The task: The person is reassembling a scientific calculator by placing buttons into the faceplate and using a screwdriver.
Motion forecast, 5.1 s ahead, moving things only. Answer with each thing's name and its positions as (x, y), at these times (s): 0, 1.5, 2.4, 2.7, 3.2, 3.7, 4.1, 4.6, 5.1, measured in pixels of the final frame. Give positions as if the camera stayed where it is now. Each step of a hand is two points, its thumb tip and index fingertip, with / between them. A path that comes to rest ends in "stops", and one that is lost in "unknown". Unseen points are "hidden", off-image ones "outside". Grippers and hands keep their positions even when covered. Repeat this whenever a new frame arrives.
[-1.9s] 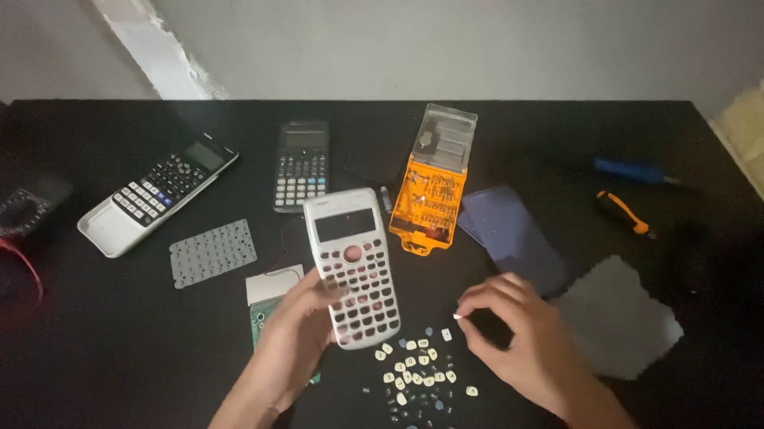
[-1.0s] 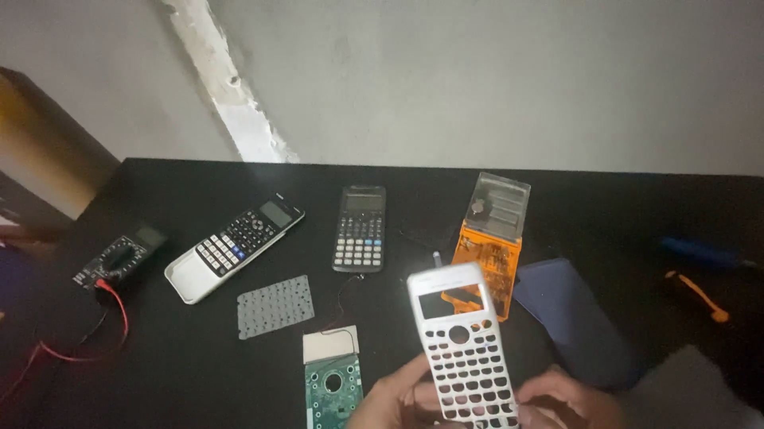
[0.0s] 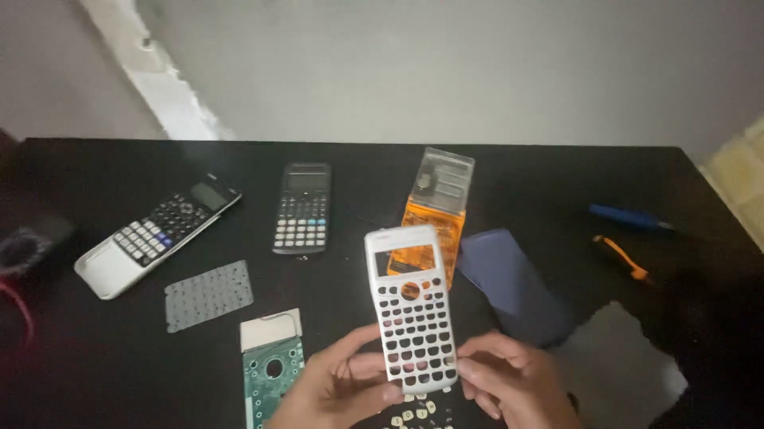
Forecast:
silver calculator faceplate: (412, 310) (425, 322) (417, 314) (417, 314) (421, 319) (421, 315) (403, 303) (368, 282) (379, 286)
small white calculator button: hidden (424, 392) (413, 382) (422, 384) (416, 387) (419, 387) (400, 373) (368, 346) (369, 347)
left hand: (405, 389)/(414, 331) (414, 405)/(422, 346) (410, 392)/(410, 340) (411, 395)/(415, 341) (413, 397)/(416, 344) (411, 399)/(415, 345) (396, 378)/(399, 339) (361, 349)/(362, 319) (359, 350)/(358, 302)
right hand: (459, 360)/(455, 361) (440, 396)/(433, 363) (461, 370)/(427, 375) (443, 388)/(425, 372) (441, 393)/(431, 359) (447, 387)/(440, 351) (451, 378)/(442, 352) (503, 363)/(498, 357) (444, 403)/(434, 396)

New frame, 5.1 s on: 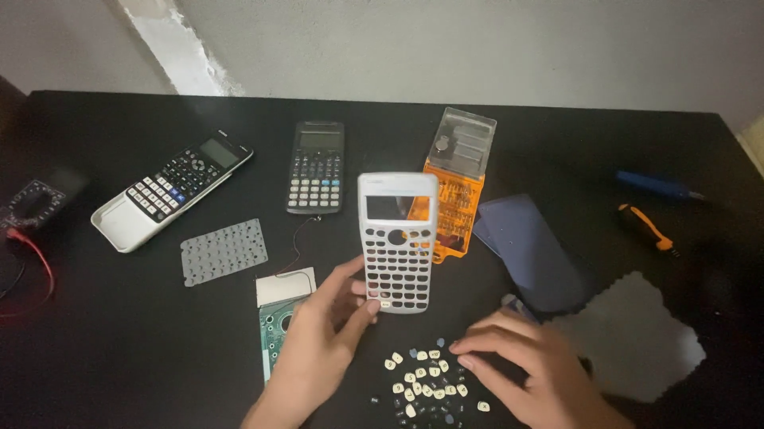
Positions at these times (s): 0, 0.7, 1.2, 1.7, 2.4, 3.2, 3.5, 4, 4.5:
silver calculator faceplate: (398, 244) (405, 247) (412, 259) (407, 252) (407, 243) (408, 243) (408, 244) stops
small white calculator button: (386, 304) (396, 306) (393, 308) (390, 304) (395, 302) (408, 308) (408, 310) (410, 311) (413, 314)
left hand: (376, 306)/(375, 261) (387, 312)/(387, 285) (384, 310)/(388, 284) (382, 304)/(388, 274) (383, 303)/(390, 273) (398, 319)/(400, 279) (401, 319)/(400, 279) (400, 321)/(397, 282) (404, 325)/(402, 282)
right hand: (460, 360)/(451, 354) (487, 330)/(475, 322) (479, 330)/(471, 324) (425, 406)/(420, 394) (409, 415)/(412, 417) (474, 331)/(466, 317) (475, 323)/(466, 307) (474, 317)/(467, 310) (465, 318)/(462, 299)

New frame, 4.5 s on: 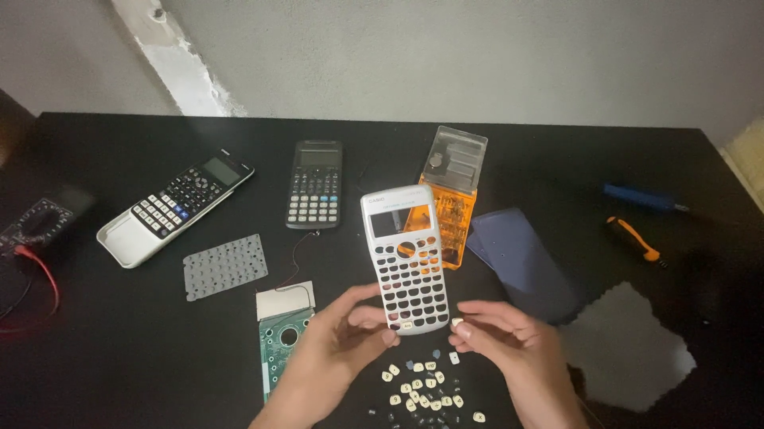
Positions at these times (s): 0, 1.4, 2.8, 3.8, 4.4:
silver calculator faceplate: (406, 261) (457, 291) (456, 292) (457, 296) (488, 279)
small white calculator button: (407, 324) (427, 353) (437, 360) hidden hidden
left hand: (398, 335)/(397, 294) (425, 348)/(434, 314) (434, 360)/(437, 322) (433, 364)/(433, 336) (221, 214)/(202, 182)
right hand: (458, 328)/(455, 310) (444, 349)/(437, 323) (452, 357)/(444, 321) (441, 370)/(434, 346) (461, 346)/(461, 329)

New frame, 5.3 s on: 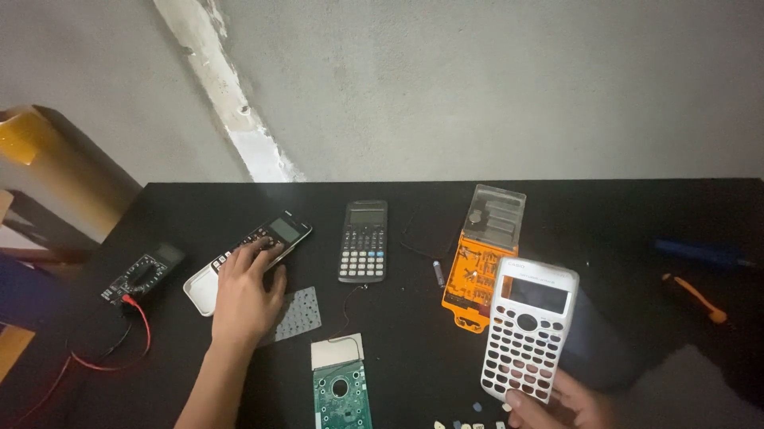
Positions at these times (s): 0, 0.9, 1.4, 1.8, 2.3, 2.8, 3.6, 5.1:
silver calculator faceplate: (529, 331) (526, 333) (530, 336) (520, 336) (494, 351) (495, 341) (482, 341) (475, 349)
black and white calculator: (260, 247) (260, 247) (260, 247) (260, 247) (260, 247) (260, 247) (260, 247) (254, 261)
left hand: (281, 268)/(279, 245) (285, 269)/(279, 245) (286, 269)/(278, 247) (285, 269)/(278, 247) (286, 269)/(275, 246) (286, 269)/(276, 245) (287, 273)/(275, 250) (278, 270)/(234, 250)
right hand: (507, 395)/(511, 368) (515, 392)/(516, 364) (533, 384)/(529, 363) (530, 392)/(523, 364) (519, 383)/(516, 382) (514, 385)/(514, 372) (525, 389)/(527, 342) outside/(564, 398)

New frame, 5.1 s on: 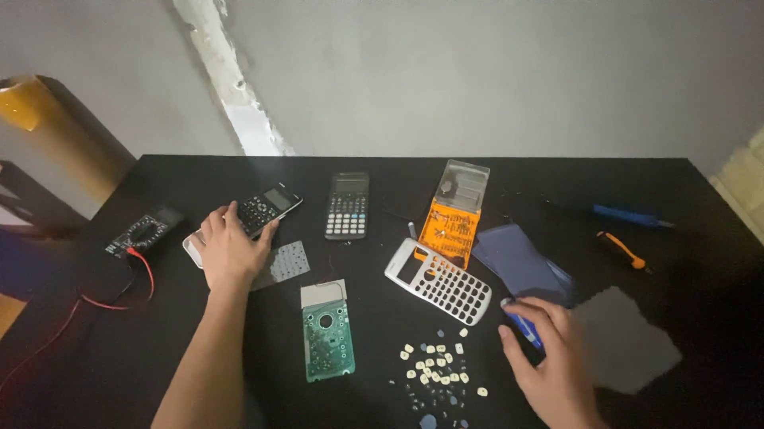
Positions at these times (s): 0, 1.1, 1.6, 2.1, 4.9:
black and white calculator: (251, 216) (263, 211) (264, 181) (237, 162) (331, 328)
white calculator slide cover: (195, 248) (195, 248) (259, 218) (274, 215) (274, 215)
blue and white screwdriver: (526, 329) (527, 327) (526, 326) (526, 329) (445, 340)
pile of loose calculator buttons: (434, 369) (434, 369) (434, 369) (434, 369) (448, 323)
left hand: (273, 220)/(233, 205) (292, 221)/(262, 190) (290, 184)/(266, 159) (223, 133)/(246, 141) (325, 276)/(307, 250)
right hand: (501, 333)/(505, 308) (506, 328)/(509, 308) (503, 330)/(509, 309) (504, 329)/(509, 306) (450, 371)/(460, 350)

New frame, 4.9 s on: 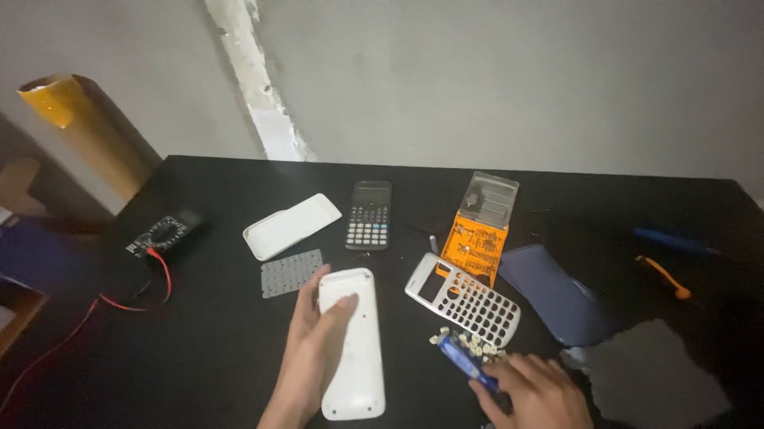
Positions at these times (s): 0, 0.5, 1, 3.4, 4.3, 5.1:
black and white calculator: (351, 344) (354, 356) (401, 403) (411, 408) (418, 392) (419, 386)
blue and white screwdriver: (469, 363) (482, 381) (497, 401) (505, 364) (462, 361) (445, 363)
pile of loose calculator buttons: (474, 346) (490, 343) (490, 343) (490, 343) (490, 343) hidden
left hand: (350, 291)/(330, 261) (338, 310)/(329, 288) (411, 386)/(373, 355) (387, 417)/(384, 406) (462, 426)/(406, 370) (456, 411)/(407, 358)

